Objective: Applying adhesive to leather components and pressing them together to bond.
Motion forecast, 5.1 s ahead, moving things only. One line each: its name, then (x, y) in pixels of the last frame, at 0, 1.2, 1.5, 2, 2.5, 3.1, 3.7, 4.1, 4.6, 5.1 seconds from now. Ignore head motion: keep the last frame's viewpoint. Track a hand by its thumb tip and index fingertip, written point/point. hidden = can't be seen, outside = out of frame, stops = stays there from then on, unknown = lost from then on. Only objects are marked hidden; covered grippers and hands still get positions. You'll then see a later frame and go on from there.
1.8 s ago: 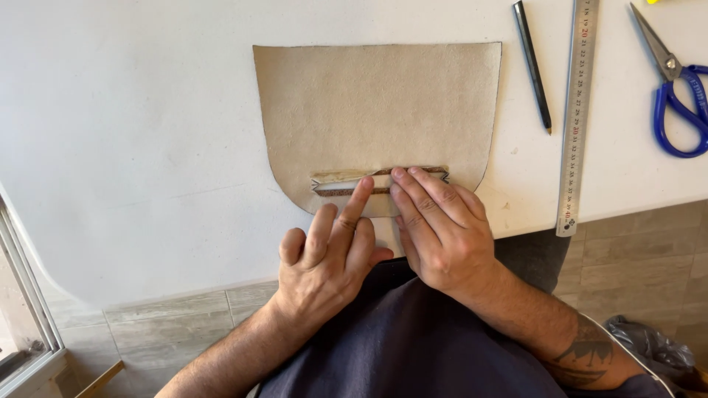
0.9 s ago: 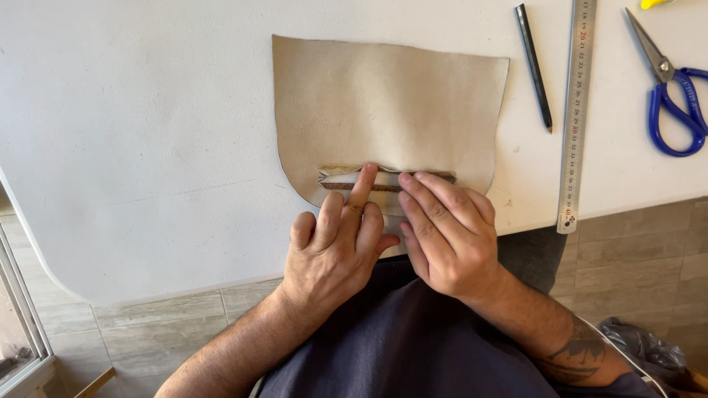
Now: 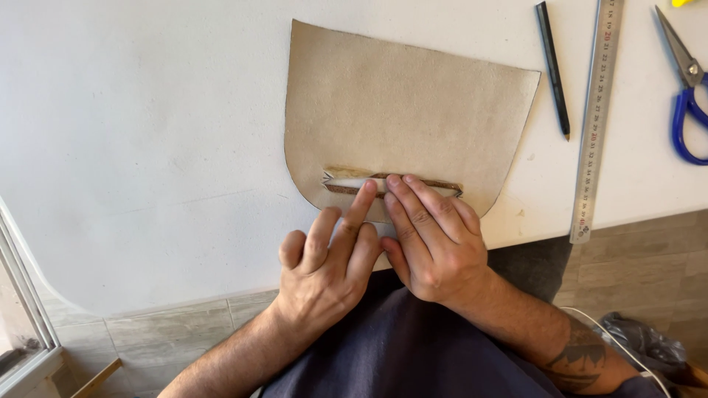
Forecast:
beige leather panel with slot: (405, 128) (405, 133) (406, 132) (419, 149) (422, 134) (421, 144) (421, 145) (422, 142) (415, 148) (423, 145)
left hand: (366, 231)/(358, 246) (399, 243)/(357, 223) (402, 246)/(355, 221) (432, 270)/(386, 243) (416, 240)/(387, 237) (382, 245)/(386, 243) (407, 271)/(361, 250) (410, 266)/(366, 243) (372, 261)/(344, 273) (381, 243)/(364, 239)
right hand: (381, 243)/(384, 192) (401, 239)/(413, 207) (401, 234)/(412, 197) (425, 257)/(441, 214) (418, 246)/(418, 194) (403, 263)/(400, 204) (393, 261)/(398, 204) (403, 252)/(404, 214) (376, 239)/(373, 206) (390, 246)/(378, 211)

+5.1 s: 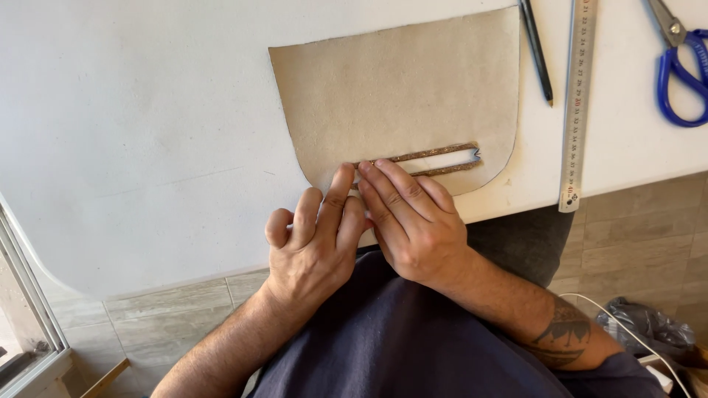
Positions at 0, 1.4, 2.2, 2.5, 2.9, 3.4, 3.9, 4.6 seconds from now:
beige leather panel with slot: (402, 112) (396, 103) (396, 100) (393, 108) (393, 108) (389, 93) (389, 88) (390, 101)
left hand: (364, 211)/(349, 210) (444, 199)/(441, 190) (451, 192)/(442, 184) (438, 272)/(424, 265) (388, 231)/(375, 207) (388, 196)/(397, 165) (389, 200)/(400, 166) (372, 212)/(348, 186)
right hand: (373, 213)/(361, 181) (462, 192)/(468, 160) (481, 188)/(478, 159) (489, 190)/(492, 186) (465, 210)/(464, 184) (394, 197)/(401, 162) (395, 195)/(399, 153) (386, 213)/(387, 177)

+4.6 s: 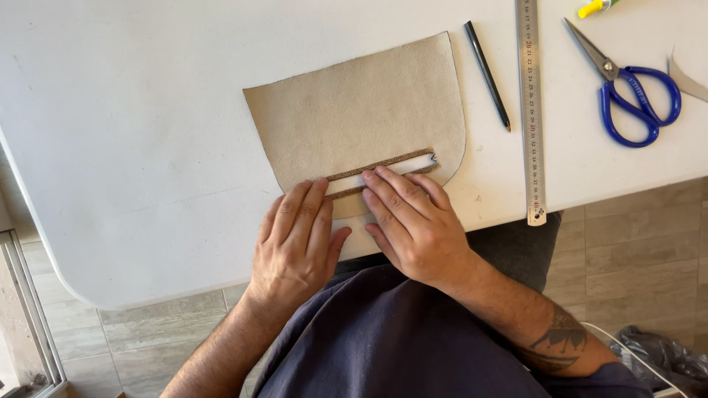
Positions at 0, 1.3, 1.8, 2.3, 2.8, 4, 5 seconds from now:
beige leather panel with slot: (361, 128) (350, 156) (351, 162) stops
green glue tube: (611, 3) outside (494, 254) (502, 273) (507, 297) (560, 181) (400, 53)
yellow glue cap: (590, 10) (588, 12) (427, 259) (420, 261) (403, 253) (326, 147) hidden
left hand: (349, 223)/(329, 201) (380, 286)/(343, 234) (443, 304)/(421, 269) (427, 275)/(421, 263) (414, 261)/(404, 252) (326, 130)/(351, 153) (367, 83)/(378, 77)
right hand: (362, 223)/(361, 191) outside (463, 215)/(467, 205) (475, 233)/(445, 234) (464, 264)/(439, 235) (514, 157)/(478, 166) (407, 44)/(413, 59)

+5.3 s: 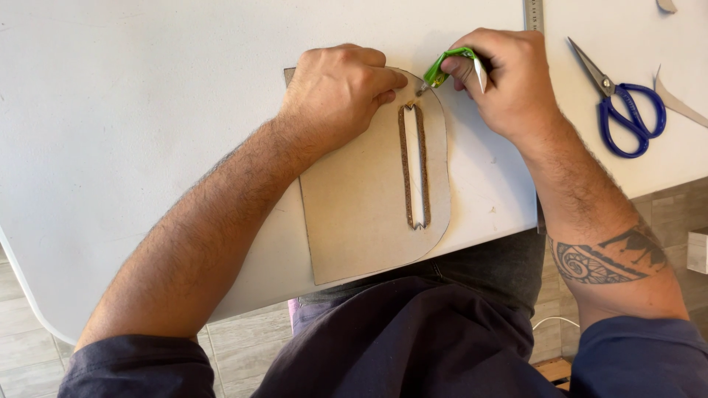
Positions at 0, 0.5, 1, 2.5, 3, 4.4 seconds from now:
green glue tube: (451, 60) (463, 57) (438, 77) (429, 76) (427, 81) (439, 79)
right hand: (436, 54)/(447, 65) (443, 58)/(440, 63) (424, 74)/(427, 74) (429, 71)/(427, 69) (433, 74)/(425, 73) (436, 74)/(431, 79)

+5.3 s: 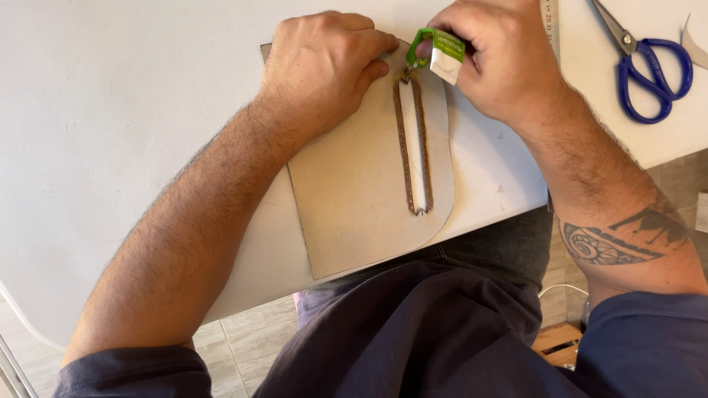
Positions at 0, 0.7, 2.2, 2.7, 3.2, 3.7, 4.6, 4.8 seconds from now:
beige leather panel with slot: (366, 157) (366, 157) (366, 157) (365, 122) (344, 123) stops
green glue tube: (437, 42) (438, 38) hidden (641, 155) (495, 167) (484, 169) stops
left hand: (383, 66)/(389, 48) (383, 66)/(389, 47) (379, 56)/(387, 42) (341, 10)/(345, 9) (412, 189)/(406, 189) stops

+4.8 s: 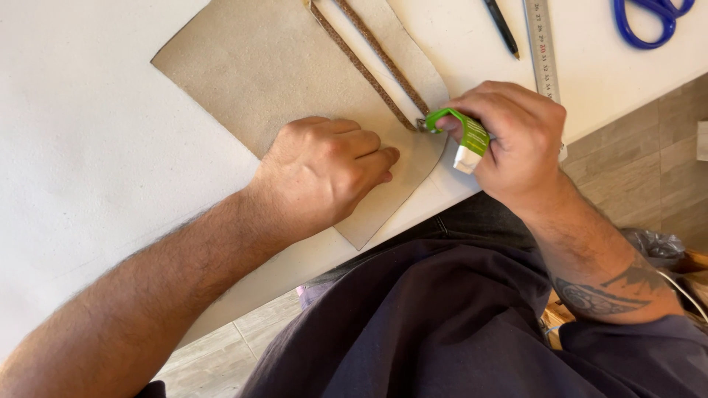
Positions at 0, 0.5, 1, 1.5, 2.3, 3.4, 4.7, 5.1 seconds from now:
beige leather panel with slot: (306, 97) (306, 97) (306, 97) (306, 97) (314, 113) (332, 126) stops
green glue tube: (462, 123) (477, 114) (462, 124) (473, 123) outside (486, 202) (501, 186) (486, 194)
yellow glue cap: hidden hidden hidden hidden hidden (411, 195) (418, 183) (414, 189)
left hand: (387, 162)/(381, 161) (387, 163)/(379, 163) (386, 162)/(377, 163) (384, 165)/(367, 170) (371, 184)/(408, 130) (415, 201)/(443, 146) (424, 194)/(407, 207) (432, 198)/(416, 193)
right hand: (431, 110)/(441, 107) (445, 102)/(458, 101) (427, 117)/(442, 114) (443, 112)/(456, 111) (688, 57)/(635, 74) (462, 204)/(447, 188) (471, 176)/(450, 171) (468, 191)/(466, 169)

